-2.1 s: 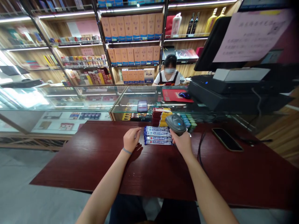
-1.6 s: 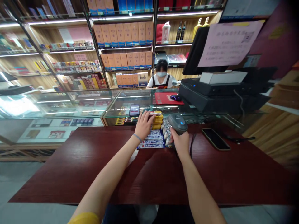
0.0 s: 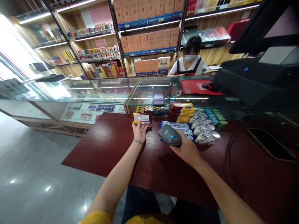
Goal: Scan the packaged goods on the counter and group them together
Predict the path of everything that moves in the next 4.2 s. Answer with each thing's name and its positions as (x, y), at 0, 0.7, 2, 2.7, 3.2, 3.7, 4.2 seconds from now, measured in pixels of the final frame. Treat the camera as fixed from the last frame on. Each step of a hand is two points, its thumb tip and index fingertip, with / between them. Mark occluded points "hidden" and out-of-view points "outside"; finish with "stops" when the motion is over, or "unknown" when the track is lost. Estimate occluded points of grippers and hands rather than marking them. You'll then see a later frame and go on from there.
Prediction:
gray handheld barcode scanner: (170, 136) (171, 136) (178, 133) (185, 128) (217, 118) (229, 117) hidden
red and yellow snack packet: (142, 118) (141, 118) (122, 116) (124, 116) (120, 116) stops
left hand: (140, 120)/(138, 121) (138, 119)/(136, 120) (125, 121)/(125, 118) (126, 119)/(126, 113) (171, 115)/(174, 106) (191, 115)/(198, 108) (174, 107)/(175, 103)
right hand: (171, 144)/(172, 133) (171, 143)/(172, 133) (175, 139)/(177, 132) (179, 135)/(182, 127) (205, 124)/(206, 125) (214, 121)/(217, 126) unknown

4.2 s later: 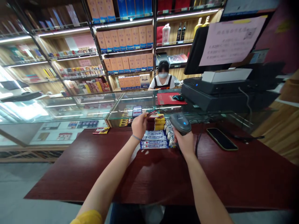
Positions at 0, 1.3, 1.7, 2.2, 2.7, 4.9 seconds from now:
gray handheld barcode scanner: hidden (146, 145) (147, 144) (148, 142) (150, 141) (182, 123)
red and yellow snack packet: (151, 114) (118, 130) (115, 130) (97, 126) (103, 130) (100, 130)
left hand: (146, 118)/(147, 114) (115, 132)/(114, 133) (111, 133)/(110, 133) (93, 132)/(95, 127) (102, 134)/(106, 131) (160, 124)/(165, 119)

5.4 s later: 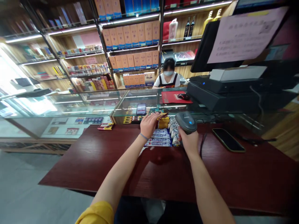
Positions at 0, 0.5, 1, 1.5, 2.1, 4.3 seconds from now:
gray handheld barcode scanner: (186, 122) (166, 133) (149, 142) (151, 141) (152, 139) hidden
red and yellow snack packet: (161, 116) (130, 126) (126, 127) (126, 127) (104, 122) (105, 125)
left hand: (156, 120)/(160, 116) (129, 127)/(126, 127) (124, 128)/(122, 130) (124, 129)/(122, 129) (102, 125)/(102, 122) (152, 123)/(154, 115)

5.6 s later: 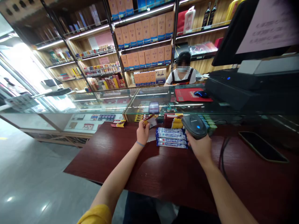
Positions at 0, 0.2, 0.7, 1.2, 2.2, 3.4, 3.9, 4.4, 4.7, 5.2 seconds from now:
gray handheld barcode scanner: (195, 126) (186, 129) (161, 143) (163, 143) (165, 141) (175, 133) (204, 122) (214, 121) (212, 121) (205, 123)
red and yellow snack packet: (150, 119) (138, 124) (136, 126) (135, 126) (119, 123) (122, 121) (118, 122) stops
red and yellow snack packet: (174, 116) (174, 116) (174, 116) (174, 116) (174, 116) (174, 116) (174, 116) (174, 116) (178, 117) (154, 117)
left hand: (148, 124)/(146, 121) (138, 125)/(135, 126) (134, 126)/(132, 127) (133, 126)/(132, 127) (118, 127)/(121, 126) (125, 125)/(126, 119) (163, 121)/(166, 113) (181, 123)/(186, 117) (180, 122)/(185, 119) (155, 119)/(153, 115)
right hand: (186, 131)/(190, 128) (179, 134)/(183, 130) (163, 152)/(162, 139) (164, 150)/(163, 140) (165, 147)/(165, 139) (171, 140)/(173, 133) (195, 128)/(198, 132) (203, 126)/(206, 131) (201, 126)/(204, 131) (195, 128)/(197, 129)

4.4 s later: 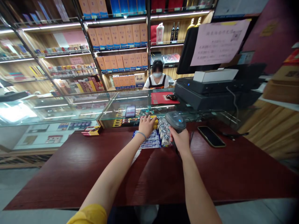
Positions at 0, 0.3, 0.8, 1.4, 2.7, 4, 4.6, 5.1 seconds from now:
gray handheld barcode scanner: (176, 121) (175, 121) (170, 123) (149, 135) (141, 140) (144, 139) (145, 139) (148, 136)
red and yellow snack packet: (152, 117) (152, 119) (130, 121) (117, 133) (111, 132) (93, 129) stops
left hand: (154, 124)/(158, 119) (153, 124)/(158, 121) (128, 123)/(127, 119) (112, 134)/(110, 134) (105, 135)/(104, 134) (94, 132)/(93, 130) (96, 134)/(97, 129) (96, 133)/(97, 128)
right hand: (168, 126)/(172, 130) (167, 126)/(170, 130) (163, 129)/(166, 129) (146, 141)/(148, 134) (141, 148)/(142, 140) (143, 146)/(144, 137) (143, 146)/(144, 137) (145, 143)/(147, 134)

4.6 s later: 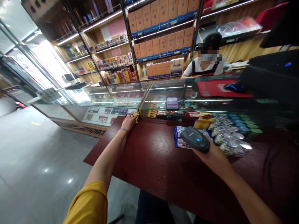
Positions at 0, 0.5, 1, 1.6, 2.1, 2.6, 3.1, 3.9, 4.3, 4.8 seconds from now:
gray handheld barcode scanner: (195, 139) (200, 136) (249, 127) (265, 125) (259, 126) (215, 136) (186, 143) (189, 141) (192, 139) (193, 139)
red and yellow snack packet: (198, 115) (198, 115) (198, 115) (198, 115) (201, 118) (157, 124) (155, 124) (156, 124) (147, 121) (126, 116)
left hand: (136, 121)/(137, 117) (137, 121)/(138, 116) (170, 121)/(171, 118) (204, 124)/(211, 116) (197, 123)/(204, 120) (159, 125)/(154, 126) (155, 126)/(152, 126) (155, 126)/(152, 126) (146, 122)/(144, 121) (124, 120)/(124, 117)
right hand: (194, 146)/(194, 136) (196, 144)/(198, 134) (233, 134)/(236, 137) (246, 132)/(249, 138) (240, 132)/(244, 137) unknown

